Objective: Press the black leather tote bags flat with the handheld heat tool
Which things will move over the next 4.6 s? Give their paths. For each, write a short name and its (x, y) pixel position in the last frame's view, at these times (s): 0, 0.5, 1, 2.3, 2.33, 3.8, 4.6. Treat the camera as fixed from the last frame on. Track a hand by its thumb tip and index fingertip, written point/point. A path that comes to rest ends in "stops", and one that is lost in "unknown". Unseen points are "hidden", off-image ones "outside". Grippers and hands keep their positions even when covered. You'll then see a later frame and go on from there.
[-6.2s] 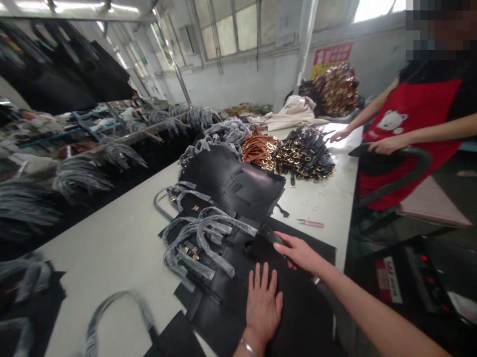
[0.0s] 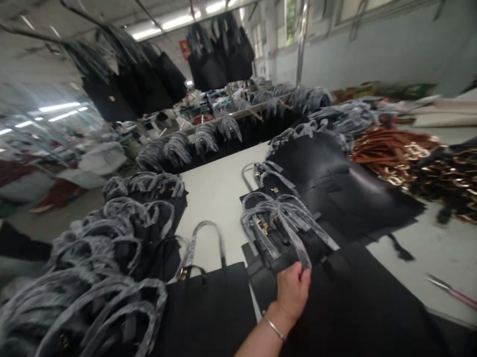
black handheld heat tool with hose: hidden outside (427, 336) (360, 256) (358, 253) (365, 272) (374, 255)
black leather tote bag with wrapped handles: (350, 307) (230, 307) (217, 294) stops
left hand: (305, 268)/(304, 278) (195, 265)/(191, 262) (340, 284)/(334, 260) (349, 304)/(342, 275) (349, 304)/(342, 275) (345, 299)/(338, 276) (343, 299)/(339, 276)

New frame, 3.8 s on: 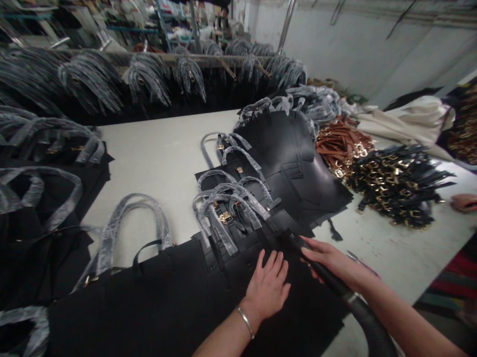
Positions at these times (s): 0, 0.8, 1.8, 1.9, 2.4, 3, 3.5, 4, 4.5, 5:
black handheld heat tool with hose: (315, 261) (321, 242) (314, 258) (311, 255) (317, 252) (339, 254) (327, 246) (321, 239) (398, 316) (392, 354)
left hand: (292, 286)/(289, 262) (291, 284)/(289, 262) (292, 284)/(290, 262) (292, 284)/(290, 262) (292, 286)/(290, 263) (291, 229)/(288, 216) (295, 229)/(291, 219) (294, 231)/(291, 218) (302, 256)/(304, 242) (322, 310)/(322, 283)
right hand: (300, 249)/(295, 237) (311, 228)/(310, 220) (300, 245)/(297, 233) (300, 244)/(296, 232) (303, 237)/(299, 224) (333, 243)/(329, 232) (322, 236)/(318, 228) (316, 228)/(312, 220) (405, 316)/(390, 295) (395, 347)/(372, 322)

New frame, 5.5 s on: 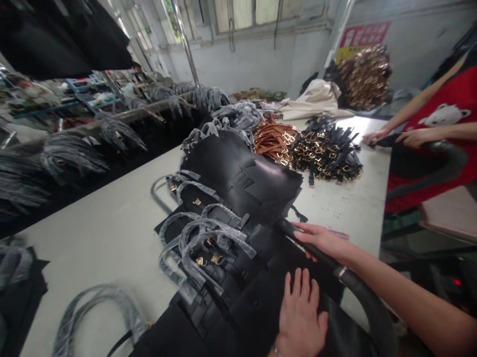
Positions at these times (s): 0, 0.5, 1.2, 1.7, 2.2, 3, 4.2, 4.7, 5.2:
black handheld heat tool with hose: (307, 243) (291, 237) (309, 274) (292, 324) outside outside outside outside outside
left hand: (323, 314)/(317, 280) (326, 315)/(315, 281) (335, 309)/(324, 285) outside/(285, 349) unknown
right hand: (294, 235)/(289, 225) (275, 228)/(273, 221) (299, 272)/(292, 254) (278, 322)/(274, 295) outside/(250, 330) outside/(226, 328) outside/(246, 347) outside/(245, 346) outside/(227, 346)

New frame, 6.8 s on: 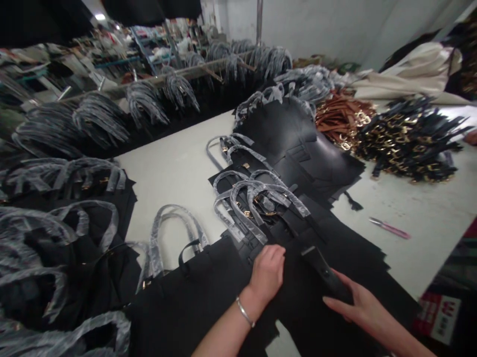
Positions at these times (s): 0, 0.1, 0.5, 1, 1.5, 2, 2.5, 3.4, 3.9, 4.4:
black handheld heat tool with hose: (328, 276) (327, 274) (325, 276) (326, 277) (335, 287) (334, 279) (349, 272) (355, 267) (298, 288) (305, 258)
black leather tote bag with wrapped handles: (309, 276) (309, 276) (308, 269) (319, 271) (319, 277) (322, 280) (327, 276) (323, 277) (314, 274) (314, 274)
left hand: (281, 257)/(287, 251) (275, 235)/(280, 227) (276, 210)/(277, 210) (295, 245)/(288, 243) (294, 259)/(291, 258) (301, 259)/(300, 260) (318, 272)/(312, 270) (317, 278)/(311, 270) unknown
right hand: (324, 292)/(325, 268) (324, 294)/(327, 273) (322, 293)/(325, 274) (324, 295)/(326, 270) (339, 304)/(323, 274) (333, 285)/(317, 264) (348, 286)/(334, 262) (351, 281)/(338, 262) (294, 294)/(288, 273) (305, 270)/(298, 247)

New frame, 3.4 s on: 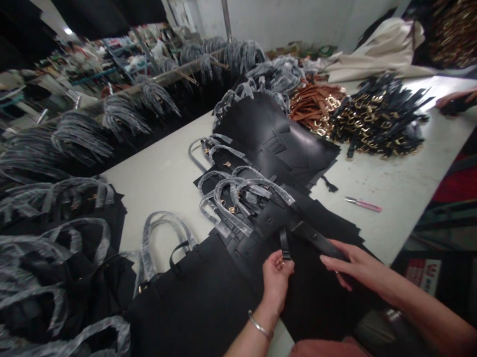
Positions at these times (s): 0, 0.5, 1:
black handheld heat tool with hose: (324, 246) (277, 272) (279, 244)
right hand: (318, 259)/(312, 243) (270, 279)/(270, 260) (275, 255)/(275, 235)

